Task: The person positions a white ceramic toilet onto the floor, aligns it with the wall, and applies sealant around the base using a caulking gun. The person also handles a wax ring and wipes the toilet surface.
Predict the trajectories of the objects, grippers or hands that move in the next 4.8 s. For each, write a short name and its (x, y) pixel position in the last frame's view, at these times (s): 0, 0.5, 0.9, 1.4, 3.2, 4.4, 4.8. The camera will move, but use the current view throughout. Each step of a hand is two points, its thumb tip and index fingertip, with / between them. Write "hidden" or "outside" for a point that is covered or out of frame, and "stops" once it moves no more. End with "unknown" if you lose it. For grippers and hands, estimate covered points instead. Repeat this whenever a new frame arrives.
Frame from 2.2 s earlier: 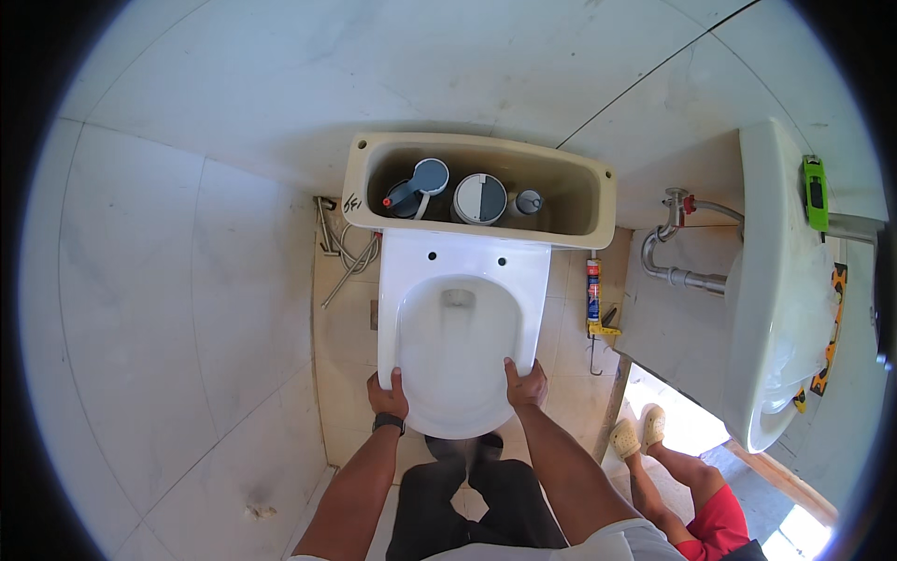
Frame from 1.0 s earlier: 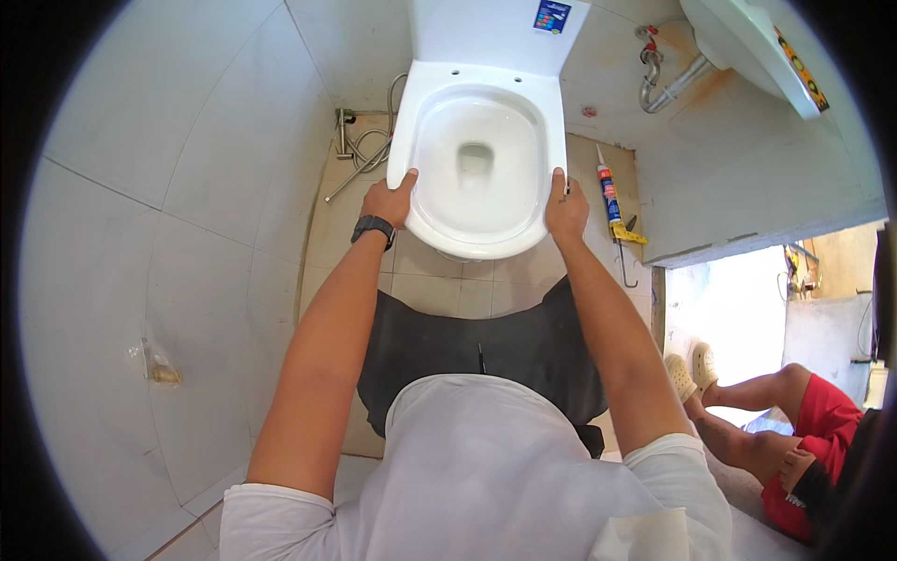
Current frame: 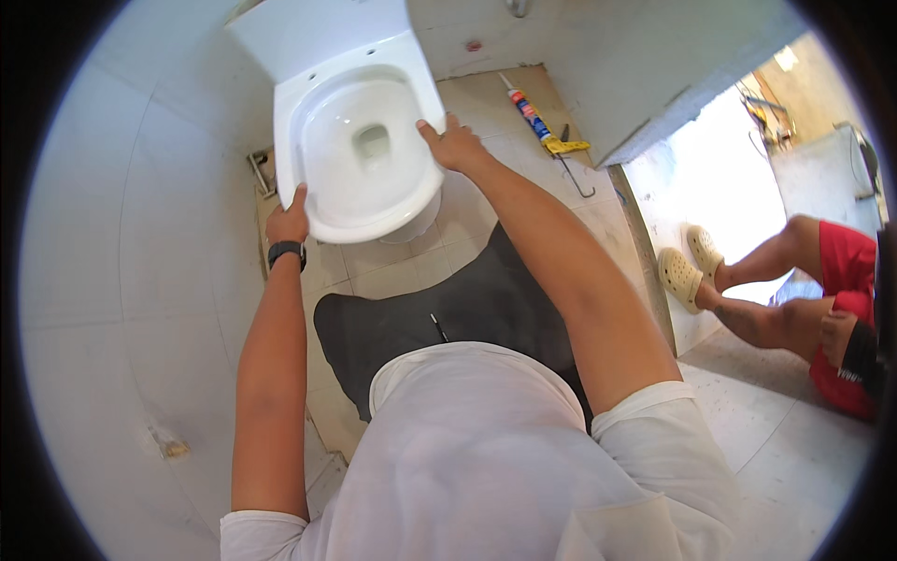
left hand: (304, 184)/(293, 203) (295, 190)/(284, 212) (300, 189)/(289, 208) (311, 187)/(305, 203) (346, 182)/(320, 187) (375, 102)/(348, 69) (393, 69)/(320, 67)
right hand: (418, 123)/(450, 118) (497, 73)/(518, 74) (427, 98)/(469, 89) (444, 107)/(467, 102) (628, 208)/(635, 209) (513, 72)/(517, 86) (503, 69)/(500, 79)

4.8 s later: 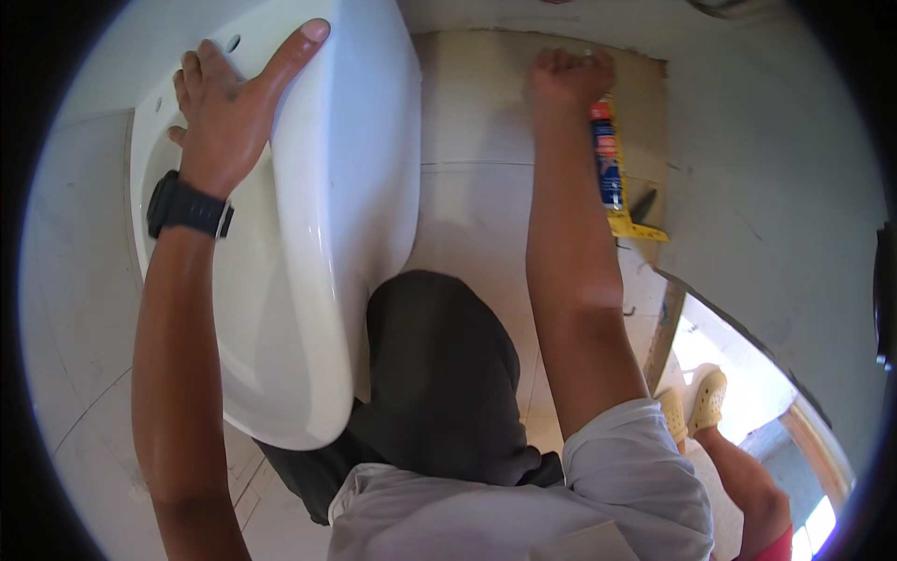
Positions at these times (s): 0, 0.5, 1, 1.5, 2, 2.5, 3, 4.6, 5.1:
left hand: (323, 57)/(200, 52) (299, 60)/(196, 45) (330, 49)/(200, 41) (337, 42)/(200, 49) (171, 388)/(180, 385) (196, 310)/(202, 298) (239, 256)/(180, 229) unknown
right hand: (599, 53)/(587, 69) (510, 40)/(499, 55) (534, 73)/(529, 93) (549, 279)/(555, 271) (616, 252)/(627, 258) (624, 394)/(622, 395) unknown

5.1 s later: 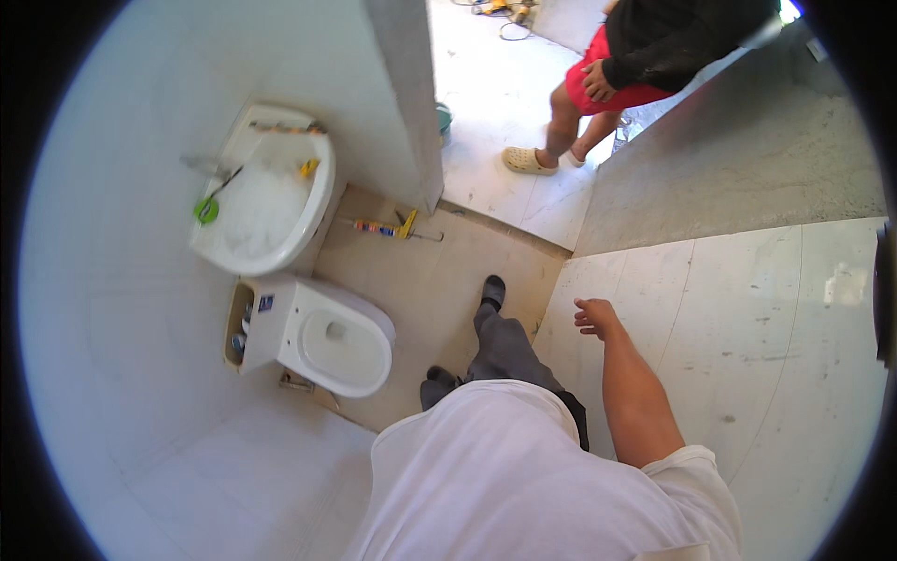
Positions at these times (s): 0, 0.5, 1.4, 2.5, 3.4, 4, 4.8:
right hand: (575, 300)/(577, 306) (580, 259)/(583, 263) (613, 156)/(616, 168) (639, 105)/(638, 116) (659, 126)/(656, 132) (692, 70)/(690, 82) (639, 97)/(631, 99)

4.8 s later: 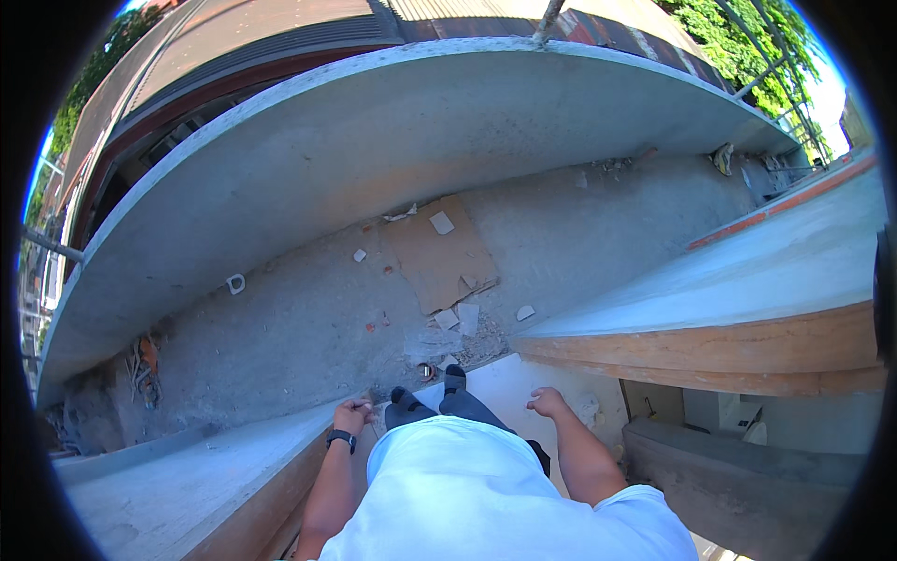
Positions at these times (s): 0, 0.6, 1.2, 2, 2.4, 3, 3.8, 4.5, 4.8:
left hand: (369, 403)/(367, 403) (380, 376)/(374, 371) (358, 379)/(353, 373) (366, 359)/(363, 357) (357, 371)/(354, 369) (376, 375)/(363, 372) (398, 360)/(404, 340) (361, 396)/(355, 392) (397, 397)/(387, 399)
right hand: (522, 402)/(531, 405) (517, 448)/(516, 451) (477, 493)/(474, 495) (485, 485)/(479, 488) (479, 479)/(474, 483) (472, 511)/(468, 514) (492, 529)/(500, 524) (527, 464)/(532, 455) (543, 449)/(542, 445)

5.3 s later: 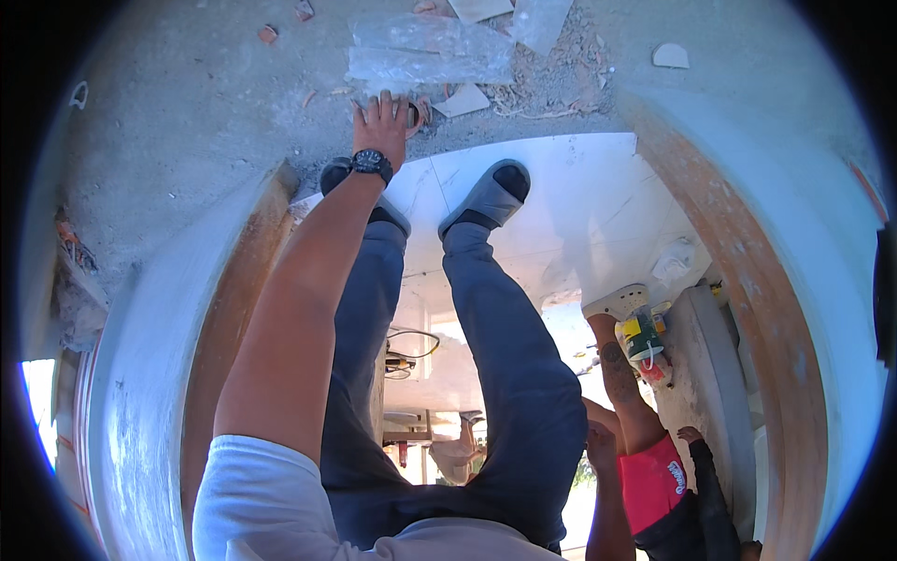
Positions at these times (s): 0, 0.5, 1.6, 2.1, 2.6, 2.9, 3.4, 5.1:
orange plastic pipe ring: (406, 115) (384, 100) hidden hidden hidden hidden hidden (766, 463)
left hand: (398, 132)/(401, 97) (381, 107)/(365, 78) unknown
right hand: (584, 424)/(581, 421) (592, 417)/(588, 414) (647, 419)/(641, 423) (642, 462)/(640, 445) (600, 470)/(596, 460) (571, 471)/(570, 457) (487, 428)/(485, 422) (786, 391)/(779, 380)

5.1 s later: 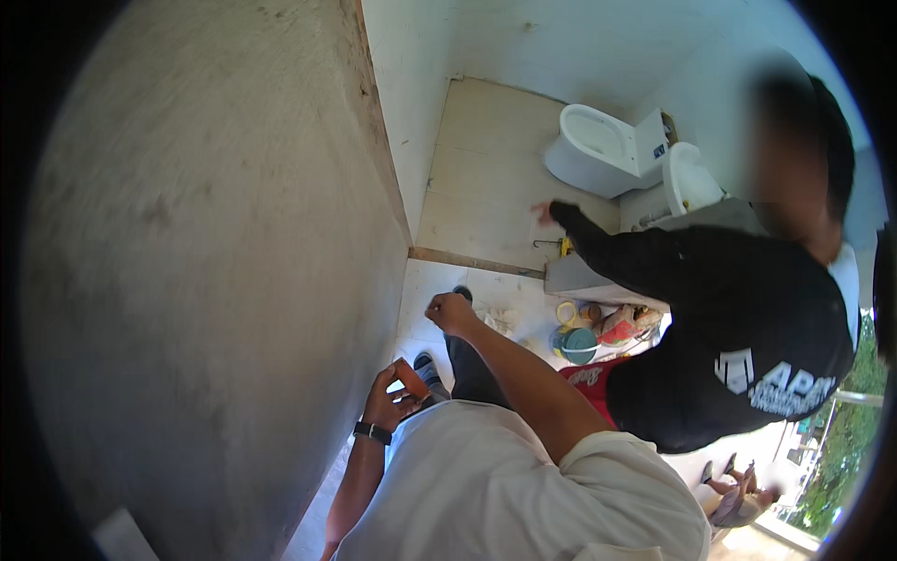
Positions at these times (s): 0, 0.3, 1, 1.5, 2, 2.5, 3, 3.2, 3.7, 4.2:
orange plastic pipe ring: (411, 380) (406, 324) (458, 175) (514, 120) (569, 120) (565, 146) (559, 200) (545, 207) (529, 210) (530, 214)
left hand: (388, 366)/(400, 369) (396, 315)/(398, 314) (445, 153)/(448, 171) (509, 96)/(508, 115) (576, 95)/(569, 116) (563, 133)/(579, 135) (555, 200)/(569, 188) (541, 211)/(556, 202) (514, 209)/(539, 204) (531, 208)/(547, 197)
right hand: (428, 322)/(436, 321) (462, 278)/(465, 273) (475, 175)/(487, 181) (535, 120)/(535, 129) (579, 121)/(576, 129) (573, 156)/(572, 161) (567, 206)/(565, 213) (560, 238)/(562, 242) (558, 270)/(565, 269) (552, 255)/(564, 258)

